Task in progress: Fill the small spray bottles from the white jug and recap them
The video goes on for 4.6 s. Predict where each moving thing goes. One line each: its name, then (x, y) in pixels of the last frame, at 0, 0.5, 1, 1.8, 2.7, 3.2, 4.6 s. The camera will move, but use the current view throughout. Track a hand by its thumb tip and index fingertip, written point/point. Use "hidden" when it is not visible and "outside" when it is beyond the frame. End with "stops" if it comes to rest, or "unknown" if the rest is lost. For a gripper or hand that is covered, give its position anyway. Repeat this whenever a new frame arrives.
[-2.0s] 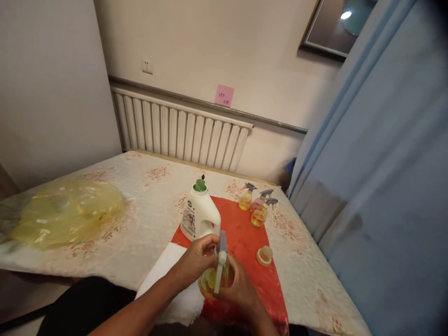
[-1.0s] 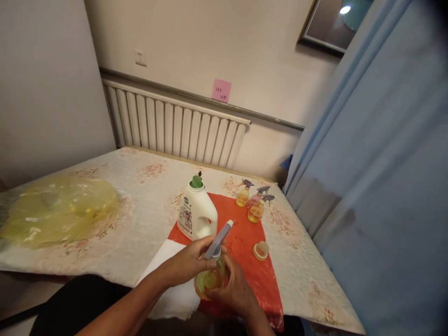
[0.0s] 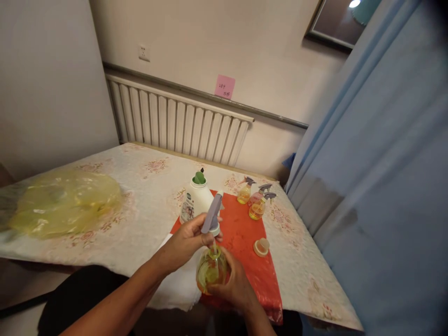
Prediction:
clear yellowish round spray bottle: (211, 272) (212, 269) (214, 261) (221, 188) (215, 180) (214, 178) (212, 175)
gray trigger spray head with curved tube: (213, 216) (214, 218) (174, 193) (165, 209) stops
left hand: (217, 237)/(223, 224) (218, 239)/(224, 227) (179, 205)/(185, 199) (164, 217)/(171, 209) stops
right hand: (209, 290)/(212, 250) (209, 288)/(212, 250) (213, 278)/(213, 243) (220, 197)/(220, 177) (222, 186)/(214, 169) (222, 184)/(214, 168) (223, 178)/(210, 164)

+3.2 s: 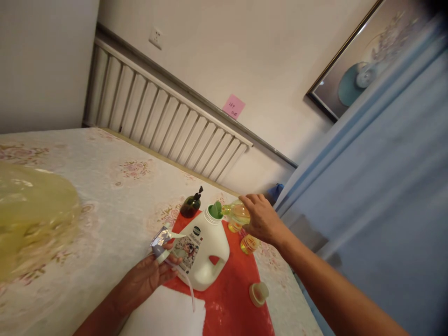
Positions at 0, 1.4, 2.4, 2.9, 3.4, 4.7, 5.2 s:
clear yellowish round spray bottle: (238, 212) (237, 209) (233, 208) (233, 208) (237, 219) (250, 319) (246, 328)
gray trigger spray head with curved tube: (162, 244) (161, 244) (161, 245) (162, 244) (148, 249) (243, 275) (245, 285)
left hand: (159, 257)/(169, 244) (159, 258)/(170, 244) (158, 258)/(170, 246) (159, 259)/(170, 245) (153, 268)/(159, 251) (256, 303)/(251, 273) (255, 312)/(251, 280)
right hand: (248, 222)/(239, 199) (251, 215)/(236, 195) (245, 208)/(230, 193) (244, 208)/(230, 192) (240, 231)/(238, 205) outside/(250, 290) outside/(244, 295)

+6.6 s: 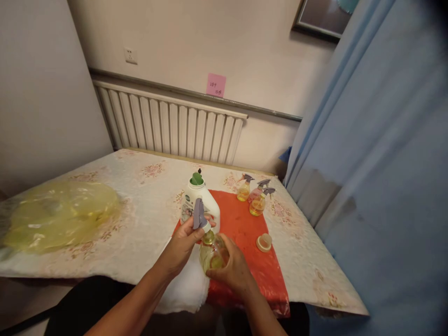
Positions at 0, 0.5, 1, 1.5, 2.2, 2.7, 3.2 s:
gray trigger spray head with curved tube: (199, 216) (203, 221) (202, 225) (203, 227) (207, 226) (205, 229) (209, 230)
left hand: (207, 227)/(209, 218) (208, 233)/(211, 225) (206, 237)/(212, 227) (211, 238)/(212, 227) (213, 236)/(211, 222) (211, 237)/(215, 229) (215, 239)/(219, 230)

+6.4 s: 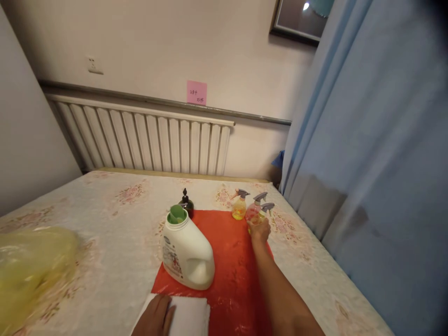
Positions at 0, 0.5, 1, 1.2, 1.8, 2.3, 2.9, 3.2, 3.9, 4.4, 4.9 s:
yellow ribbed spray bottle: (258, 223) (261, 224) (255, 240) (243, 303) outside outside outside outside outside (221, 252) (203, 218)
gray trigger spray head with straight tube: (267, 207) (270, 208) (270, 211) (255, 256) outside (200, 327) outside outside (101, 292) (119, 270) (116, 266)
right hand: (252, 218)/(264, 217) (261, 219)/(266, 220) (250, 236)/(262, 226) (238, 300)/(243, 278) outside outside outside outside outside/(214, 323) (221, 263)/(217, 233) (205, 228)/(200, 205)

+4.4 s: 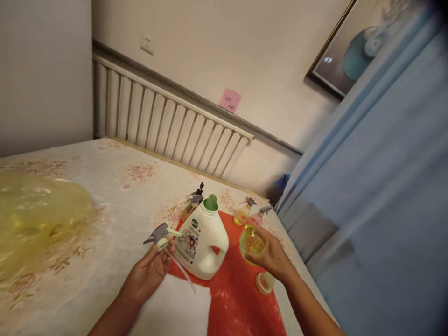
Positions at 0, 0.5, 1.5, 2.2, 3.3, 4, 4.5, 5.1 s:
yellow ribbed spray bottle: (252, 243) (236, 211) (230, 207) (230, 205) (230, 202) (230, 201) (228, 199) (226, 197)
right hand: (248, 252)/(246, 227) (235, 220)/(232, 199) (232, 216)/(230, 198) (235, 215)/(230, 197) (241, 209)/(230, 192) (241, 205)/(230, 191) (241, 201)/(229, 189) (236, 198)/(226, 187)

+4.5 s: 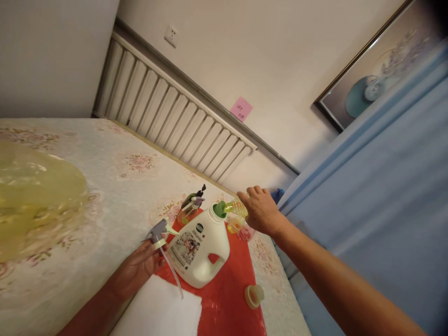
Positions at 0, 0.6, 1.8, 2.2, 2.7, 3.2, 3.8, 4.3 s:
yellow ribbed spray bottle: (238, 207) (237, 205) (235, 207) (236, 211) (236, 216) (241, 283) (243, 310) (245, 317)
gray trigger spray head with straight tube: (158, 231) (158, 231) (158, 233) (156, 235) (145, 244) (193, 219) (238, 246) (252, 279)
left hand: (158, 244)/(163, 236) (159, 244)/(163, 237) (161, 246)/(163, 238) (158, 250)/(161, 239) (149, 262)/(150, 250) (202, 236)/(199, 227) (247, 268)/(241, 247) (257, 301)/(256, 276)
right hand: (251, 212)/(240, 197) (247, 208)/(238, 195) (247, 208)/(237, 196) (246, 218)/(238, 200) (243, 224)/(240, 205) (239, 296)/(240, 265) (240, 324)/(242, 289) outside/(240, 287)

